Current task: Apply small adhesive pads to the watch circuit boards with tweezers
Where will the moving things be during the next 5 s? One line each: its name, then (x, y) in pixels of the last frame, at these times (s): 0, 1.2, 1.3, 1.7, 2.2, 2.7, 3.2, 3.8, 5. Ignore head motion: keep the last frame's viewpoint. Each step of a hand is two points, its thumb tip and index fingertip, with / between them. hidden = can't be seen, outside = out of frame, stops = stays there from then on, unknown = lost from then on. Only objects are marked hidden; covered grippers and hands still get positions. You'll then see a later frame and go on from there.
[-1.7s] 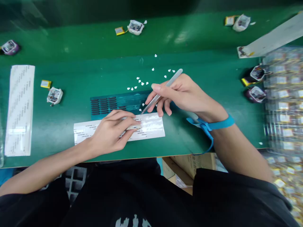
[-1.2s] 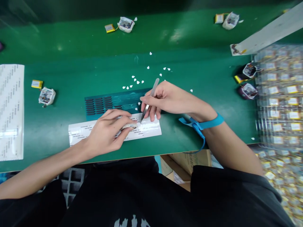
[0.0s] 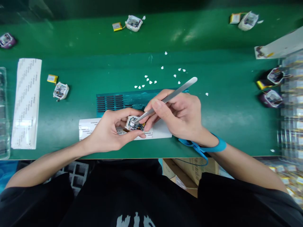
metal tweezers: (167, 99) (232, 76) (195, 81) (153, 97) (153, 98) (164, 97) (167, 110) (152, 124) (153, 127)
white watch case with circuit board and battery: (135, 124) (138, 118) (126, 104) (119, 106) (124, 113) (126, 116) (112, 83) (112, 91) (117, 95)
left hand: (146, 134)/(146, 122) (133, 117)/(145, 108) (125, 103)/(133, 95) (118, 103)/(123, 105) (121, 113)/(132, 109) (122, 117)/(134, 117) (110, 85)/(120, 89) (117, 92)/(113, 97) (124, 96)/(123, 90)
right hand: (149, 102)/(148, 114) (197, 71)/(179, 84) (171, 81)/(159, 89) (143, 102)/(140, 109) (143, 102)/(140, 110) (153, 96)/(145, 90) (155, 105)/(144, 100) (145, 119)/(135, 116) (141, 119)/(134, 114)

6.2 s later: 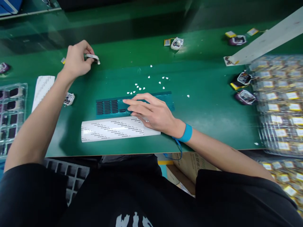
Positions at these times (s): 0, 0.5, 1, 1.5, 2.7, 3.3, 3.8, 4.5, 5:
metal tweezers: (141, 112) (143, 112) (141, 126) (145, 124) (143, 124) (140, 127) (142, 116) (160, 110) (162, 117)
white watch case with circuit board and battery: (92, 58) (123, 107) (122, 113) (122, 118) (123, 119) (123, 116) (124, 119) (129, 119) (129, 119)
left hand: (100, 57)/(92, 54) (129, 109)/(133, 102) (126, 113)/(132, 107) (129, 116)/(130, 114) (129, 117)/(129, 115) (128, 117)/(128, 115) (128, 118)/(127, 117) (134, 119)/(134, 119) (134, 119)/(134, 119)
right hand: (132, 112)/(128, 111) (132, 111)/(131, 104) (137, 113)/(130, 113) (136, 112)/(130, 112) (140, 111)/(130, 110) (138, 116)/(130, 114) (130, 116)/(127, 113) (149, 109)/(150, 112) (154, 116)/(152, 122)

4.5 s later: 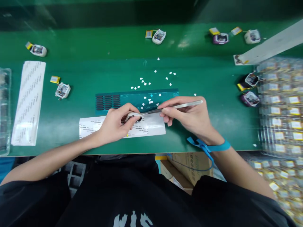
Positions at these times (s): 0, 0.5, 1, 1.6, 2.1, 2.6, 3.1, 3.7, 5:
metal tweezers: (171, 108) (171, 116) (179, 87) (161, 94) (162, 95) (158, 88) (148, 96) (150, 101) (156, 116)
white watch case with circuit board and battery: (134, 117) (134, 115) (127, 107) (122, 104) (124, 103) (109, 90) (117, 100) (122, 102) (115, 88)
left hand: (139, 116)/(138, 116) (139, 116)/(138, 116) (137, 116)/(138, 103) (137, 119)/(139, 102) (135, 116)/(139, 102) (116, 90)/(120, 85) (119, 102)/(124, 101) (122, 104)/(128, 104) (116, 91)/(121, 96)
right hand: (159, 107)/(159, 109) (162, 114)/(159, 120) (165, 84)/(157, 92) (150, 91)/(143, 101) (150, 94)/(142, 103) (148, 88)/(139, 91) (139, 100)/(137, 109) (141, 104)/(134, 105) (149, 116)/(141, 110)

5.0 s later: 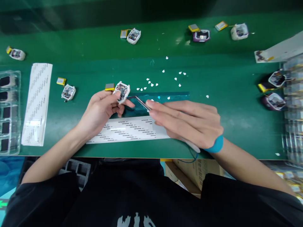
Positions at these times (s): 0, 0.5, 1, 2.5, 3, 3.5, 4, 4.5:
metal tweezers: (165, 122) (153, 129) (151, 130) (163, 118) (154, 118) (157, 121) (168, 121) (164, 129)
white watch case with circuit board and battery: (122, 92) (119, 96) (120, 99) (120, 95) (96, 70) (66, 39) stops
white watch case with circuit board and battery: (134, 36) (134, 36) (134, 36) (134, 36) (134, 36) (139, 77) (143, 108) (139, 113)
left hand: (122, 94)/(126, 99) (124, 97)/(119, 100) (126, 100)/(124, 100) (132, 100)/(126, 93) (82, 39)/(78, 33) unknown
right hand: (157, 121)/(148, 116) (149, 125)/(135, 127) (145, 125)/(136, 123) (154, 115)/(142, 111) (150, 114)/(143, 111) (152, 123)/(143, 111) (155, 110)/(152, 103) (149, 114)/(147, 110)

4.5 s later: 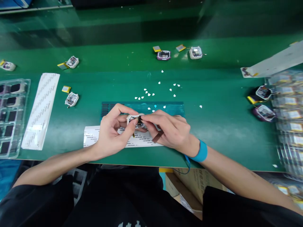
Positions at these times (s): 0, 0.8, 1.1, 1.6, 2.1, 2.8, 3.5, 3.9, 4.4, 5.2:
metal tweezers: (158, 136) (160, 141) (159, 139) (161, 138) (154, 141) (165, 141) (162, 128) (157, 138) (153, 146) (163, 116)
white watch case with circuit board and battery: (136, 120) (134, 120) (132, 120) (131, 121) (132, 120) (135, 128) (134, 126) (132, 121) (133, 125) (135, 127)
left hand: (141, 121)/(137, 118) (136, 121)/(133, 117) (135, 123)/(133, 117) (134, 122)/(131, 118) (134, 122)/(133, 119) (139, 126)/(142, 125) (140, 125)/(141, 122) (137, 123)/(133, 118) (137, 124)/(132, 124) (140, 128)/(134, 124)
right hand: (145, 122)/(143, 118) (145, 123)/(140, 118) (144, 123)/(137, 118) (143, 122)/(138, 119) (142, 127)/(139, 119) (150, 124)/(143, 120) (156, 114)/(145, 108) (152, 123)/(141, 121) (146, 126)/(138, 120) (142, 119)/(143, 122)

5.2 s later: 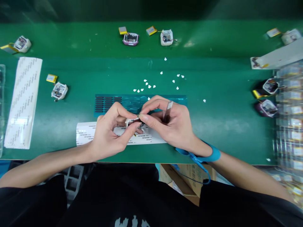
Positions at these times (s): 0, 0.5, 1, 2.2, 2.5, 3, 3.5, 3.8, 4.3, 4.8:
metal tweezers: (168, 112) (183, 96) (177, 126) (198, 116) (184, 105) (176, 102) (226, 103) (151, 99) (154, 112) (164, 109)
white watch case with circuit board and battery: (134, 124) (134, 119) (134, 120) (138, 128) (139, 119) (139, 120) (133, 115) (114, 100) (123, 121) (115, 106)
left hand: (139, 126)/(132, 121) (139, 118)/(140, 117) (139, 118)/(140, 119) (145, 128)/(147, 126) (144, 130)/(147, 114) (145, 130)/(145, 113) (135, 113)/(139, 105) (116, 95)/(122, 91) (122, 122)/(129, 119) (113, 106)/(122, 106)
right hand: (142, 116)/(143, 118) (177, 81)/(166, 107) (167, 126)/(165, 130) (190, 111)/(180, 115) (169, 102)/(163, 110) (162, 98)/(158, 106) (200, 92)/(175, 96) (144, 98)/(138, 110) (143, 116)/(135, 117) (155, 107)/(143, 103)

